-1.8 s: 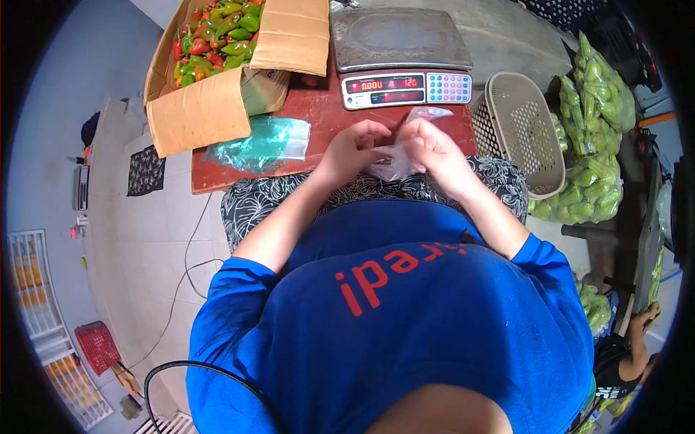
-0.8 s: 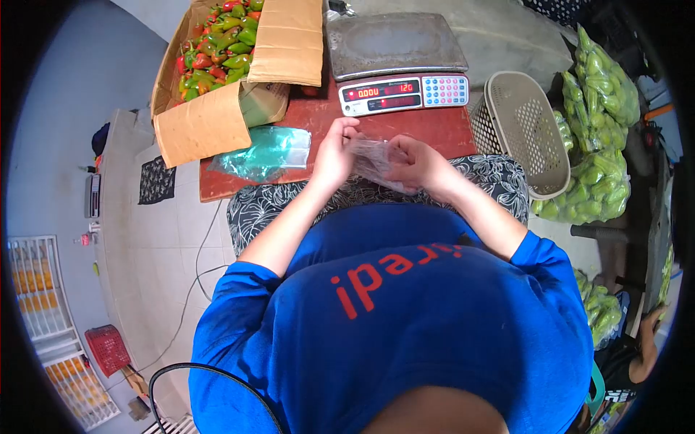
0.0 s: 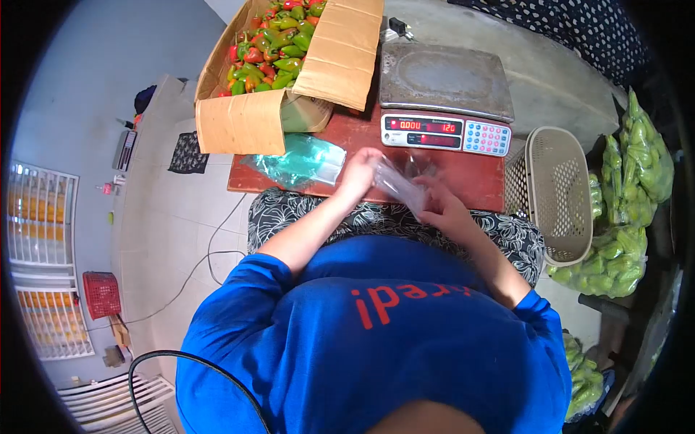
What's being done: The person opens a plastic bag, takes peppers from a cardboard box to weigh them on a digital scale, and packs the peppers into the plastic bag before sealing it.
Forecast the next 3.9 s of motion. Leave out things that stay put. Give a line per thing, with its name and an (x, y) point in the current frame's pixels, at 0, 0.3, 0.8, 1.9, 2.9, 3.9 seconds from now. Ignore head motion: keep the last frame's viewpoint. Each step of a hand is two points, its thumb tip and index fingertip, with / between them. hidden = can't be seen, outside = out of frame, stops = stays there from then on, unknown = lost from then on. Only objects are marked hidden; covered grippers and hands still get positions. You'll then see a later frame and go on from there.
clear plastic bag: (402, 183) (425, 191) (424, 224) (420, 216) stops
handful of orange and green peppers: hidden hidden hidden (218, 69) (240, 60) (263, 71)
left hand: (379, 159)/(381, 157) (388, 172)/(399, 150) (278, 80)/(276, 68) (228, 60)/(224, 62) (234, 54)/(247, 41) (273, 76)/(265, 67)
right hand: (423, 216)/(415, 191) (442, 201)/(436, 181) (439, 236)/(433, 232) (430, 230)/(427, 230) stops

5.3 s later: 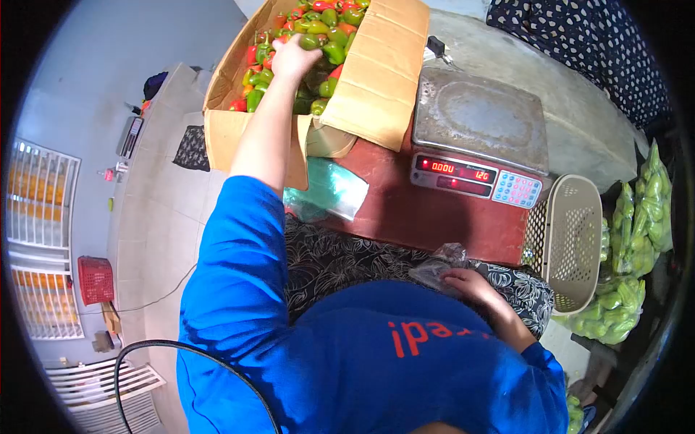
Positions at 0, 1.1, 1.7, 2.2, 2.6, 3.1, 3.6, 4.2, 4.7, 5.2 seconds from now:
clear plastic bag: (438, 268) (443, 265) (442, 262) (443, 262) (445, 261) (445, 262) (448, 261) (452, 259) (452, 256) (479, 248)
handful of orange and green peppers: (305, 43) (497, 119) (493, 113) (484, 113) stops
large bright green pepper: hidden hidden hidden hidden hidden (478, 83) (510, 138) (503, 131) stops
left hand: (313, 53)/(298, 38) (496, 134)/(499, 111) (504, 117)/(496, 85) (303, 91)/(297, 83) (309, 81)/(304, 87) (483, 62)/(502, 81) (516, 153)/(532, 128) (431, 275)/(446, 265) (432, 254)/(446, 242) (463, 256)/(486, 237)
right hand: (446, 281)/(443, 277) (452, 277)/(444, 273) (454, 272)/(445, 271) (452, 270)/(445, 270) (453, 270)/(446, 271) (452, 273)/(445, 271) (455, 270)/(446, 270) (451, 269)/(444, 263) (455, 282)/(450, 270) (490, 256)/(487, 239)

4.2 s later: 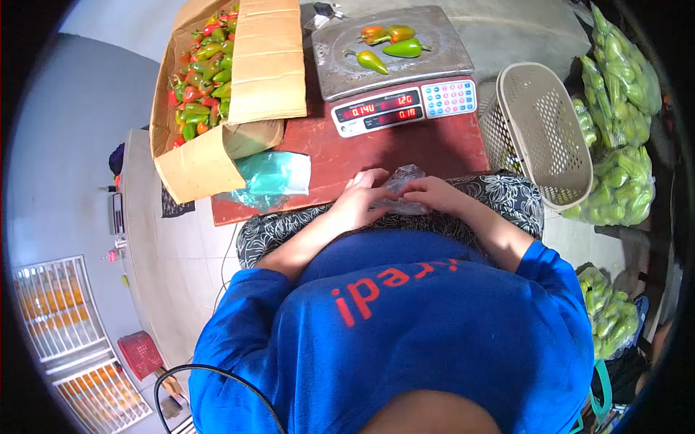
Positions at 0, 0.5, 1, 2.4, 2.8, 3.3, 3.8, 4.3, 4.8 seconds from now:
clear plastic bag: (402, 189) (399, 186) (419, 167) (394, 187) (395, 189) stops
small green pepper: hidden hidden hidden hidden hidden hidden (186, 122) (149, 128) (166, 124)
left hand: (384, 211)/(395, 196) (378, 192)/(386, 174) (399, 180)/(413, 152) (196, 83)/(204, 83) (195, 85)/(204, 83) (183, 115)/(180, 117) (200, 117)/(185, 110) (141, 134)/(147, 124) (150, 114)/(158, 109)
right hand: (405, 199)/(400, 197) (413, 210)/(404, 200) (440, 171)/(430, 156) (427, 192)/(414, 184) (427, 194)/(414, 185) (424, 196)/(415, 190) stops

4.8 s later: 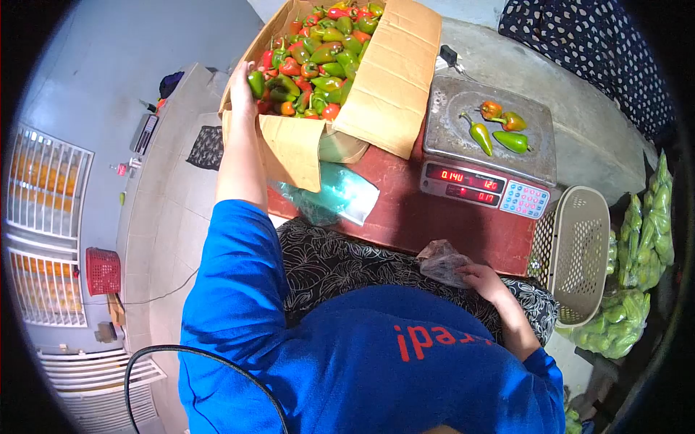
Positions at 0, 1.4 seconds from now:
clear plastic bag: (443, 264) (475, 238)
left hand: (244, 64)/(254, 63) (359, 63)/(338, 58)
right hand: (465, 279)/(460, 272) (490, 249)/(482, 257)

